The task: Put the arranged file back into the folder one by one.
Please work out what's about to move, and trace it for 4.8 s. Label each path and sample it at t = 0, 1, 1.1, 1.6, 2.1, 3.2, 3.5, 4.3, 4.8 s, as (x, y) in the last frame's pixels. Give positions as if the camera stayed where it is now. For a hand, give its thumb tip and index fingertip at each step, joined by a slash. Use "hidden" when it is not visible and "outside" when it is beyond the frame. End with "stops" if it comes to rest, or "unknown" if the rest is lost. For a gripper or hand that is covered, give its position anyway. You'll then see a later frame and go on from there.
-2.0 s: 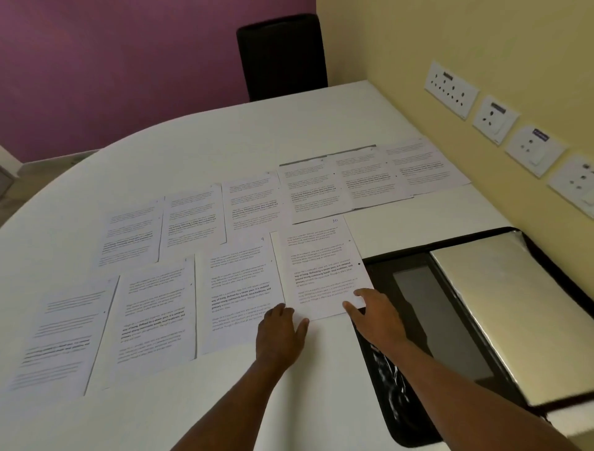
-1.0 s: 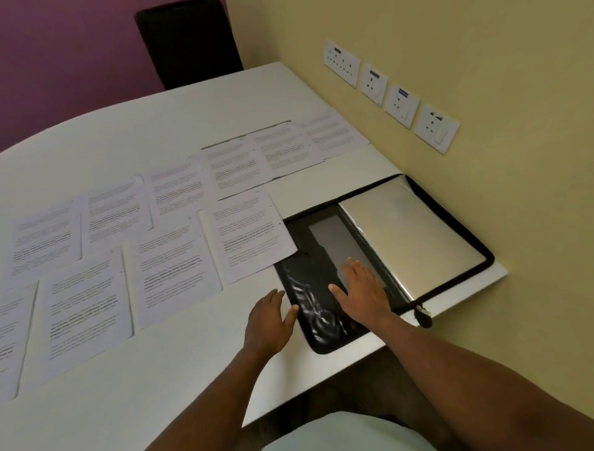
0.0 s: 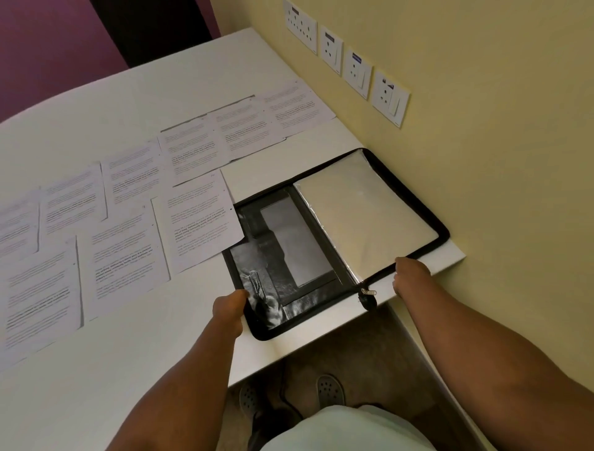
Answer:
black zip folder: (327, 237) (338, 260) (342, 266) (355, 294) (301, 291) (226, 297) (228, 298) stops
clear plastic sleeve: (364, 216) (391, 235) (398, 241) (427, 273) (366, 269) (269, 273) (266, 273) (261, 250) (261, 250)
left hand: (250, 297)/(245, 300) (242, 320)/(252, 314) (239, 324)/(251, 315) (222, 333)/(229, 324) (154, 344)/(160, 330) (109, 371)/(110, 358) (126, 360)/(119, 365) (165, 310)/(147, 294) (145, 290)/(134, 282)
right hand: (386, 270)/(389, 273) (437, 286)/(439, 286) (444, 298)/(447, 297) (474, 363)/(479, 356) (403, 366)/(407, 355) (302, 317)/(314, 323) (287, 284)/(306, 271) (216, 279)/(223, 254) (189, 259)/(202, 246)

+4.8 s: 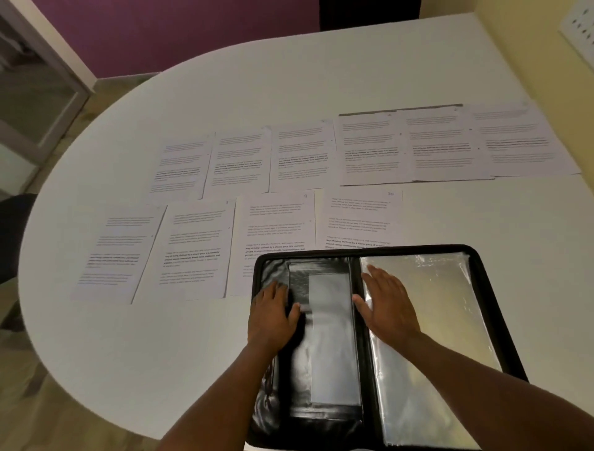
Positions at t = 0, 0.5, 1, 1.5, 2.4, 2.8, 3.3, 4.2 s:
printed sheet numbered 1: (180, 167) (180, 167) (180, 167) (180, 168) (191, 166) (255, 208) (338, 264) (516, 268)
clear plastic sleeve: (432, 346) (432, 346) (432, 346) (432, 346) (432, 346) (432, 346) (432, 346) (433, 359)
left hand: (297, 302)/(285, 283) (205, 228)/(192, 221) (156, 185)/(136, 185) (165, 186)/(149, 190) (161, 192)/(160, 185) (220, 246)/(221, 236) (301, 304)/(300, 291) (394, 292)/(390, 273)
right hand: (356, 294)/(365, 277) (250, 228)/(254, 218) (195, 179)/(202, 178) (190, 180)/(209, 175) (219, 181)/(220, 180) (293, 237)/(294, 236) (386, 296)/(385, 295) (581, 281)/(575, 276)

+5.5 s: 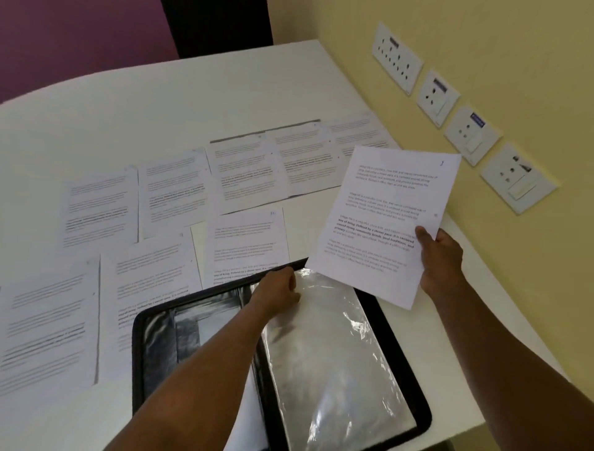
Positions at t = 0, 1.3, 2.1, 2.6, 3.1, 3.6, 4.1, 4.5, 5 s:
printed sheet numbered 1: (385, 223) (293, 200) (293, 208) (292, 222) (292, 219) (295, 220) (282, 233) (293, 259) (300, 280)
clear plastic sleeve: (332, 363) (326, 344) (326, 341) (325, 346) (325, 343) (325, 341) stops
left hand: (296, 294)/(293, 286) (290, 289)/(295, 277) (301, 278)/(298, 269) (267, 286)/(274, 283) (269, 280)/(277, 276) (272, 284)/(277, 276) (256, 284)/(258, 269) (293, 280)/(294, 277) (298, 273)/(299, 275)
right hand: (419, 227)/(416, 224) (318, 213)/(316, 203) (317, 215)/(315, 207) (316, 221)/(312, 214) (317, 217)/(311, 211) (319, 219)/(316, 215) (309, 228)/(302, 223) (315, 245)/(309, 245) (317, 252)/(314, 252)

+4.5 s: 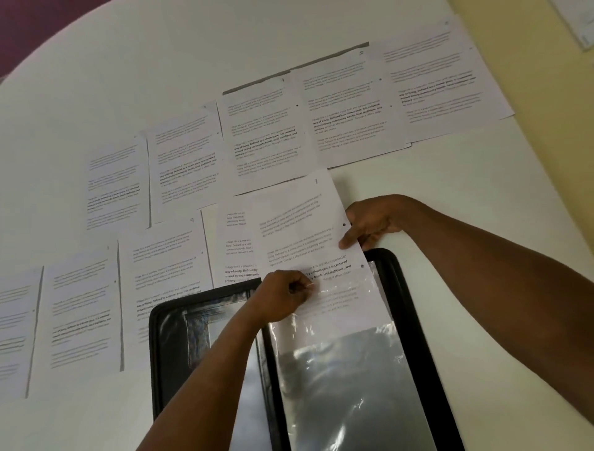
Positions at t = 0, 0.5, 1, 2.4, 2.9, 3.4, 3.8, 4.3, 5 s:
printed sheet numbered 1: (314, 262) (320, 289) (333, 324) (345, 384) (330, 395) (240, 407) (247, 369) (263, 342) (263, 342)
clear plastic sleeve: (345, 364) (345, 364) (346, 362) (346, 353) (336, 361) (256, 386) (256, 364) (263, 340) (263, 340)
left hand: (311, 292)/(312, 287) (317, 284)/(318, 287) (315, 284)/(320, 286) (310, 298)/(299, 271) (313, 377)/(310, 354) (171, 414)/(186, 387) (156, 387)/(158, 400) (155, 370)/(150, 361) (90, 230)/(71, 228)
right hand: (342, 249)/(335, 243) (344, 259)/(342, 252) (326, 248)/(330, 241) (362, 295)/(370, 289) (325, 358)/(320, 357) (172, 380)/(176, 374) (169, 396)/(183, 360) (194, 385)/(215, 358) (134, 219)/(144, 205)

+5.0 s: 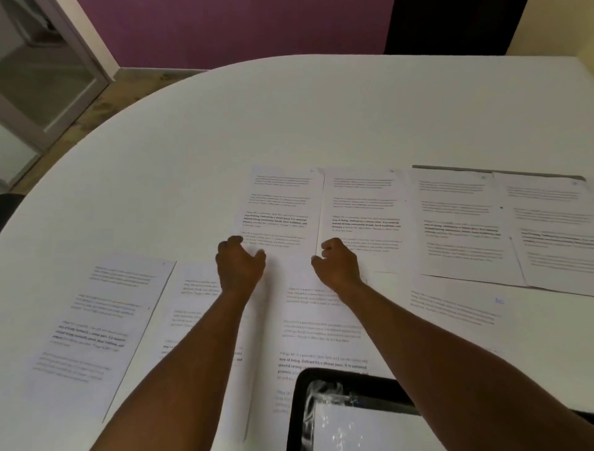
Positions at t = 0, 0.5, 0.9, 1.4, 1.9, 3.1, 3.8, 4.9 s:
printed sheet numbered 2: (278, 214) (276, 211) (281, 209) (397, 329) outside outside outside (573, 347)
left hand: (263, 250)/(239, 239) (258, 233)/(220, 232) (252, 223)/(231, 227) (316, 342)/(323, 328) outside outside (568, 449)/(563, 445) (520, 445)/(525, 425)
right hand: (314, 257)/(322, 245) (302, 236)/(308, 237) (320, 240)/(320, 232) (478, 415)/(470, 397) outside outside outside outside

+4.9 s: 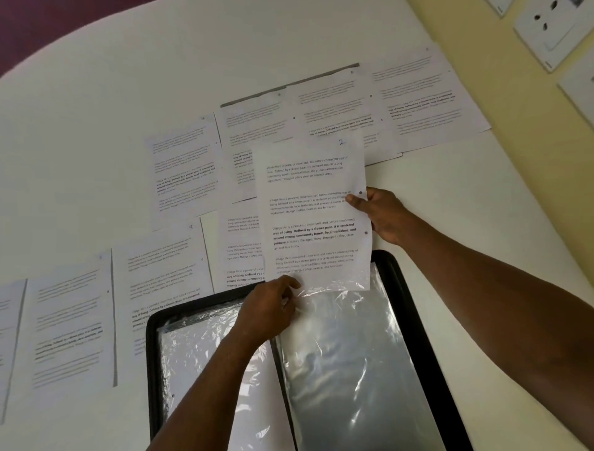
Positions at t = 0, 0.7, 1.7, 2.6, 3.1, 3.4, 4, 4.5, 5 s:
printed sheet numbered 2: (314, 216) (308, 235) (309, 265) (337, 335) (351, 374) (350, 376) (367, 399) outside (216, 438)
clear plastic sleeve: (353, 364) (352, 363) (351, 363) (353, 368) (353, 372) (355, 377) (371, 413) outside outside
left hand: (294, 299)/(299, 284) (294, 286)/(300, 277) (308, 290)/(312, 287) (308, 288)/(312, 283) (306, 287)/(310, 283) (306, 289)/(310, 286) (339, 329)/(318, 298) (277, 396)/(275, 365) (151, 412)/(154, 403)
right hand: (346, 198)/(344, 196) (335, 212)/(332, 209) (338, 243)/(331, 235) (326, 247)/(328, 241) (341, 286)/(338, 283) (331, 258)/(343, 269) (363, 316)/(375, 329) (273, 363)/(265, 382) (219, 437)/(225, 396)

